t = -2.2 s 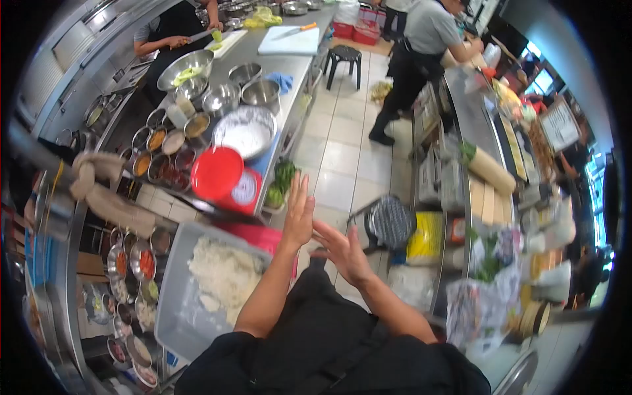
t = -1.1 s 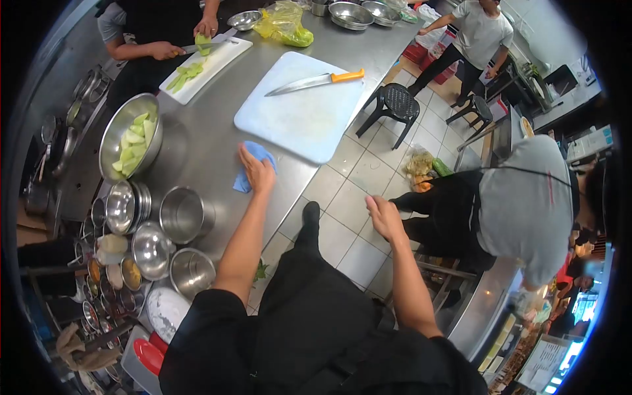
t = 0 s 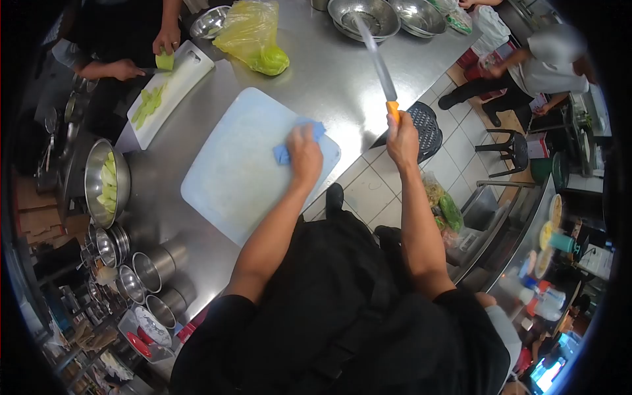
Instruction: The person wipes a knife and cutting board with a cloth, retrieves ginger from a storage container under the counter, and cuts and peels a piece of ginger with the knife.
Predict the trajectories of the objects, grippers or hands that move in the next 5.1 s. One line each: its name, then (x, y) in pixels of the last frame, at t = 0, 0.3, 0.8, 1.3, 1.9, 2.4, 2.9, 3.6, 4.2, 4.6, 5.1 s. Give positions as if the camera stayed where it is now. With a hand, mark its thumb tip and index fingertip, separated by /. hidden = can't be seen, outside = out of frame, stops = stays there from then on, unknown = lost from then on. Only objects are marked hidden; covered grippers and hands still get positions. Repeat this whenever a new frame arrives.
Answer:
blue cloth: (299, 140) (355, 189) (362, 134) (308, 52) (212, 117) (219, 113) (213, 99) (170, 202) (199, 216) (214, 209) (171, 238)
large orange-handled knife: (381, 74) (399, 76) (443, 104) (431, 122) (308, 103) (307, 124) (319, 132) (307, 141) (198, 189) (195, 204) (227, 215)
pale blue cutting board: (257, 166) (257, 166) (257, 166) (257, 166) (259, 171) (259, 177) (264, 177) stops
left hand: (313, 141)/(307, 125) (343, 188)/(351, 172) (370, 158)/(379, 145) (318, 70)/(313, 60) (221, 126)/(215, 120) (234, 124)/(226, 122) (215, 101)/(210, 96) (172, 223)/(172, 212) (192, 228)/(190, 207) (207, 198)/(197, 196) (152, 238)/(153, 236)
right hand: (390, 116)/(397, 114) (407, 116)/(412, 115) (429, 145)/(425, 144) (422, 167)/(419, 164) (326, 140)/(341, 136) (330, 163)/(339, 156) (334, 170)/(344, 164) (335, 175)/(343, 167) (240, 211)/(238, 194) (241, 219)/(233, 202) (269, 223)/(267, 208)

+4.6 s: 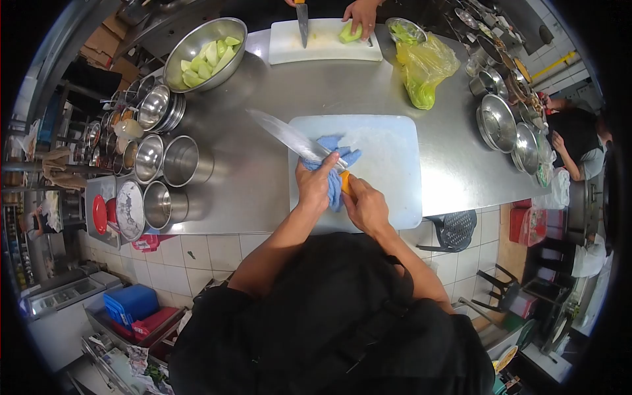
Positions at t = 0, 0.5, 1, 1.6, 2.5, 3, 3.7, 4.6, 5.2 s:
blue cloth: (332, 168) (252, 154) (255, 161) (255, 161) (255, 161) (263, 159) (366, 242) (290, 241) (242, 173)
large orange-handled knife: (307, 148) (324, 180) (341, 171) (352, 171) (344, 168) (378, 170) (401, 172) (437, 248) (494, 259)
left hand: (338, 155)/(324, 145) (236, 138)/(236, 137) (314, 126)/(312, 129) (334, 130)/(328, 132) (301, 135)/(293, 137) (271, 170)/(266, 149) (365, 238)/(365, 230) (278, 233)/(274, 226) (255, 187)/(252, 168)
right hand: (346, 194)/(350, 176) (361, 214)/(367, 202) (373, 211)/(381, 198) (380, 213)/(388, 204) (367, 213)/(376, 202) (383, 207)/(392, 211) (399, 207)/(398, 209) (432, 265)/(421, 271) (365, 255)/(371, 256)

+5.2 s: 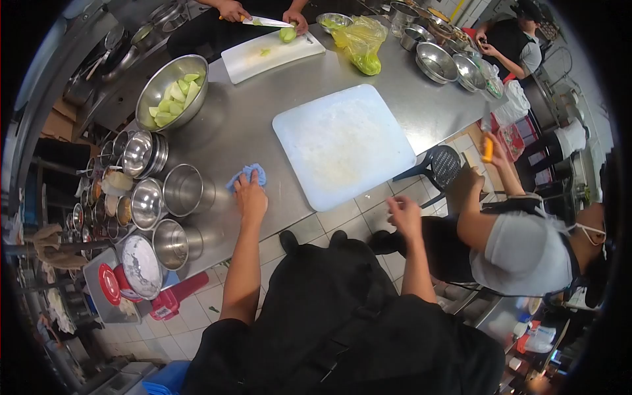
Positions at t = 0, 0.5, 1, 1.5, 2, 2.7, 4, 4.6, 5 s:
blue cloth: (248, 177) (295, 186) (335, 180) (365, 196) (431, 315) (331, 240) (343, 282) (337, 290) (359, 279)
left hand: (263, 188)/(254, 172) (278, 185)/(271, 166) (307, 178)/(300, 174) (367, 176)/(365, 174) (427, 269)/(419, 266) (331, 205)/(331, 214) (319, 232)/(329, 226) (314, 221)/(320, 217) (338, 199)/(346, 198)
right hand: (388, 199)/(393, 202) (322, 188)/(323, 173) (349, 161)/(360, 146) (365, 193)/(370, 187) (452, 312)/(442, 307) (329, 232)/(333, 231) (378, 319)/(379, 317) (382, 325)/(384, 322) (405, 319)/(407, 313)

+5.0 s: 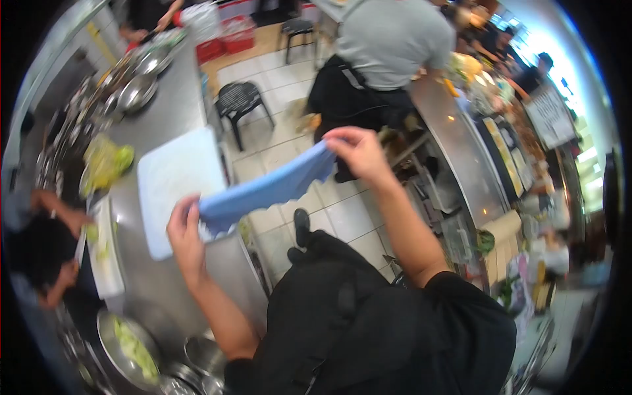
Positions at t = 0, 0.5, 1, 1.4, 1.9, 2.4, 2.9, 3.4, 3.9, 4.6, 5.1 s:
blue cloth: (267, 190) (214, 159) (203, 185) (219, 207) (216, 245) (156, 209) (197, 213) (185, 205) (190, 206) (224, 261) (208, 263)
left hand: (193, 204)/(196, 197) (154, 177)/(154, 168) (151, 223)/(147, 219) (162, 230)/(159, 231) (203, 234)/(192, 220) (143, 236)/(135, 229) (208, 244)/(203, 240) (184, 218)/(168, 217) (203, 203)/(194, 191) (204, 267)/(203, 264) (217, 252)/(206, 249)
right hand: (329, 142)/(326, 140) (285, 107)/(281, 94) (277, 117)/(272, 108) (247, 118)/(251, 116) (221, 233)/(217, 228) (173, 170)/(167, 169) (225, 192)/(219, 192) (182, 177)/(179, 171) (216, 176)/(215, 171) (278, 212)/(280, 207) (292, 237)/(290, 231)

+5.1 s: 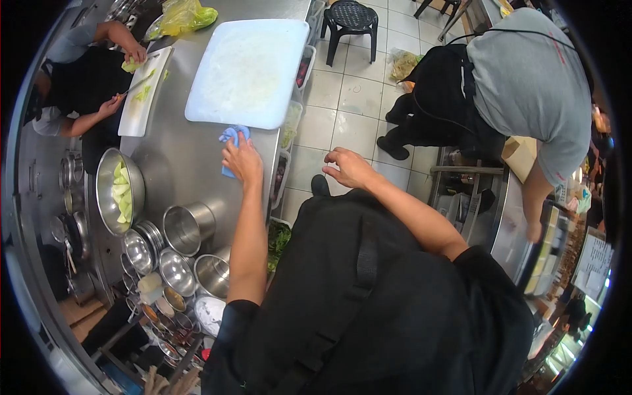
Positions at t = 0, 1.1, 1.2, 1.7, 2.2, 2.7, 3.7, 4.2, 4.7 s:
blue cloth: (234, 146) (218, 187) (218, 187) (218, 187) (218, 187) (218, 187) (156, 191) (186, 185) (269, 250)
left hand: (248, 141)/(240, 133) (318, 204)/(308, 201) (357, 221)/(344, 219) (351, 231)/(340, 231) (326, 251)/(323, 250) (272, 255)/(265, 241) (239, 203)/(241, 200) (286, 224)/(284, 223) (351, 242)/(346, 241)
right hand: (326, 170)/(328, 162) (404, 191)/(404, 184) (398, 193)/(399, 185) (392, 213)/(391, 208) (353, 227)/(357, 220) (293, 240)/(291, 230) (158, 195)/(154, 191) (187, 187)/(178, 186) (265, 235)/(265, 246)

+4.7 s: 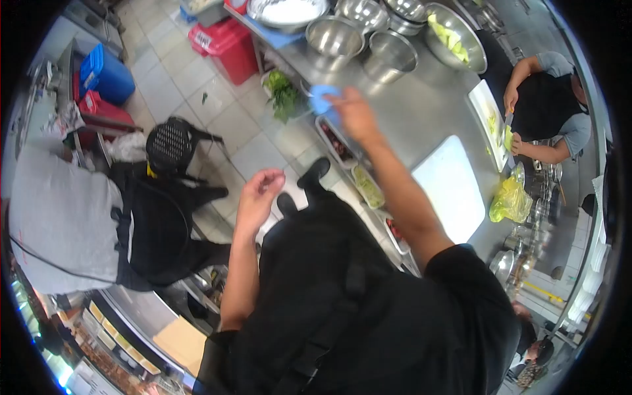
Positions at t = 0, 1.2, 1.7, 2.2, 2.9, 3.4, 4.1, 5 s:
blue cloth: (326, 102) (398, 124) hidden hidden hidden hidden hidden hidden
left hand: (281, 179)/(282, 174) (294, 135)/(289, 137) (220, 66)/(217, 68) (129, 41)/(130, 44) (111, 14)/(110, 21) (91, 15)/(89, 18) unknown
right hand: (337, 109)/(327, 99) (350, 120)/(352, 109) (227, 53)/(224, 43) (148, 34)/(149, 31) (119, 10)/(121, 9) (111, 4)/(113, 4) outside outside

